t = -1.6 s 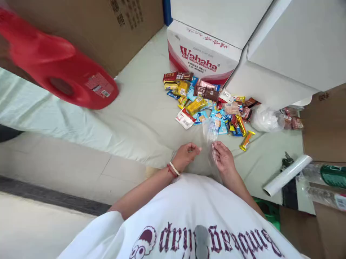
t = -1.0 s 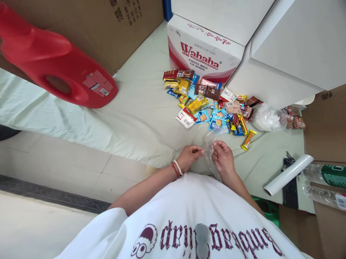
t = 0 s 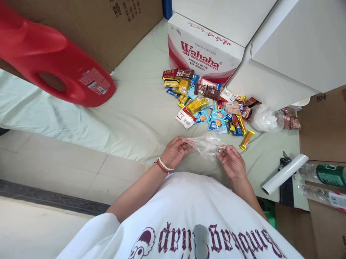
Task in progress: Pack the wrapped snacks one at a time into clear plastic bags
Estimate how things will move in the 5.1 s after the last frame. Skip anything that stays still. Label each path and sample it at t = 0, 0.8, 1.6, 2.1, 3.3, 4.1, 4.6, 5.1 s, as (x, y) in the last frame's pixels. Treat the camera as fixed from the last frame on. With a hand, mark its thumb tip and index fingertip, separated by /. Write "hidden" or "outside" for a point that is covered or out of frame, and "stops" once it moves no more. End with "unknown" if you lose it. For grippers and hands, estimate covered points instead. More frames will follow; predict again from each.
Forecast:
clear plastic bag: (206, 145) (203, 151) (210, 154) (206, 151) (200, 157) (203, 141) (200, 140) (195, 140)
yellow wrapped snack: (197, 104) (197, 104) (197, 104) (197, 104) (197, 104) (197, 104) (207, 146) (201, 145)
left hand: (186, 140)/(183, 142) (186, 141)/(182, 143) (196, 150)/(198, 137) (189, 148)/(188, 132) (173, 166)/(182, 160) (182, 132)/(182, 131) (201, 151)/(207, 147) (200, 148)/(205, 145)
right hand: (227, 147)/(227, 148) (227, 152)/(226, 156) (237, 155)/(235, 156) (236, 140)/(235, 140) (218, 170)/(213, 162) (226, 142)/(224, 142) (207, 128)/(206, 123) (208, 145)/(204, 144)

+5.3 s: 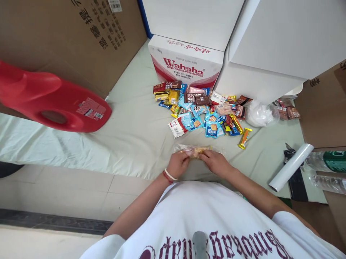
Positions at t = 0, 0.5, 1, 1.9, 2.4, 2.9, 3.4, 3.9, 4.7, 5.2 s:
clear plastic bag: (197, 151) (203, 152) (209, 149) (206, 151) (293, 131) hidden hidden hidden (282, 114) (282, 114)
yellow wrapped snack: (200, 152) (200, 152) (206, 149) (205, 150) (293, 131) hidden hidden hidden (282, 114) (282, 114)
clear plastic bag: hidden hidden hidden hidden hidden hidden hidden hidden (214, 151) (204, 156)
left hand: (187, 156)/(195, 155) (186, 151)/(184, 153) (203, 155)/(205, 150) (203, 147)/(205, 148) (178, 158)/(178, 159) (176, 163)/(178, 161) (176, 162)/(179, 160) (177, 163)/(179, 161) (213, 165)/(209, 150) (191, 152)/(192, 148)
right hand: (205, 159)/(198, 157) (201, 158)/(198, 160) (220, 150)/(222, 145) (202, 157)/(203, 146) (298, 129)/(298, 128) (285, 115)/(297, 112) (275, 102)/(281, 100) unknown

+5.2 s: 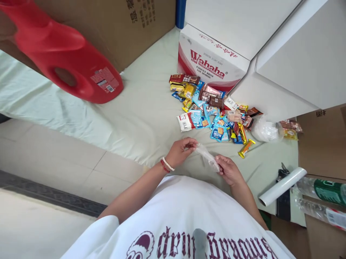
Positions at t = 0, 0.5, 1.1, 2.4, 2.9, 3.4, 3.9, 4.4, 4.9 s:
clear plastic bag: (208, 156) (209, 152) (220, 147) (220, 147) (219, 149) (218, 154) (219, 150) (220, 156) (203, 149)
left hand: (196, 149)/(198, 145) (196, 151)/(202, 156) (220, 152)/(215, 151) (226, 149)/(222, 150) (225, 149)/(220, 148) (220, 147)/(218, 150) (221, 147)/(217, 144) (203, 139)/(196, 141) (181, 127)/(180, 128)
right hand: (215, 157)/(217, 164) (213, 152)/(211, 151) (220, 150)/(221, 149) (222, 152)/(219, 153) (223, 152)/(217, 154) (223, 152)/(219, 150) (224, 151)/(219, 151) (256, 149)/(253, 152) (235, 141)/(236, 141)

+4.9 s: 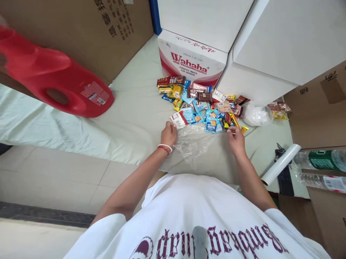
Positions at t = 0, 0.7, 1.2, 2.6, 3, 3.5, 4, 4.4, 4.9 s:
clear plastic bag: (199, 142) (196, 148) (190, 148) (196, 150) (195, 151) (192, 153) (191, 150) (192, 151) (193, 149)
light blue snack packet: (201, 106) (201, 106) (201, 106) (201, 106) (208, 103) (192, 147) stops
left hand: (175, 124)/(174, 126) (172, 158)/(180, 142) (165, 154)/(171, 159) (175, 164)/(178, 140) (172, 166)/(177, 139) (171, 165)/(175, 139) (167, 157)/(170, 144) (162, 169)/(173, 159) (173, 148)/(171, 154)
right hand: (227, 129)/(229, 128) (226, 157)/(223, 160) (208, 152)/(203, 148) (210, 121)/(208, 115) (208, 106)/(206, 106) (191, 148)/(190, 139) (196, 167)/(191, 155) (211, 172)/(207, 171) (207, 172)/(204, 161)

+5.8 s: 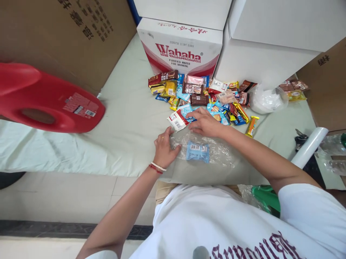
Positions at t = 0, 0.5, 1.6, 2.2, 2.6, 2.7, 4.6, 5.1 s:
clear plastic bag: (203, 149) (201, 147) (204, 152) (208, 154) (200, 149) (195, 151) (294, 92) hidden
light blue snack packet: (198, 152) (198, 152) (203, 152) (199, 149) (197, 149) (194, 151) (294, 92) hidden
left hand: (180, 144)/(171, 127) (180, 142)/(179, 141) (197, 151)/(198, 149) (205, 160)/(209, 151) (204, 163)/(207, 154) (199, 164)/(202, 154) unknown
right hand: (193, 129)/(189, 129) (185, 122)/(188, 123) (213, 152)/(213, 144) (221, 155)/(221, 149) (210, 148)/(207, 148) (204, 146)/(199, 145) (285, 92)/(293, 88) (273, 88)/(271, 85)

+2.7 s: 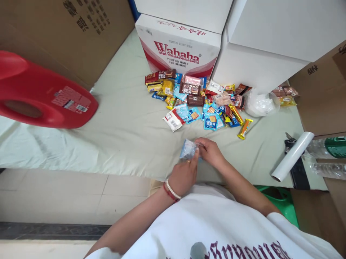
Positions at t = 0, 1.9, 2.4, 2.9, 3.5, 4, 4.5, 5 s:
clear plastic bag: (190, 150) (285, 97) hidden hidden (291, 102) stops
light blue snack packet: (189, 150) (285, 97) hidden hidden (291, 102) stops
clear plastic bag: hidden hidden (259, 98) (270, 95) (224, 140) (200, 141) (206, 149) (213, 145)
right hand: (198, 146)/(193, 145) (278, 96)/(284, 94) (266, 93)/(265, 90) (275, 93)/(274, 94) (223, 140)/(224, 141) (214, 147)/(215, 148) (212, 135)/(209, 130) (235, 139)/(236, 139)

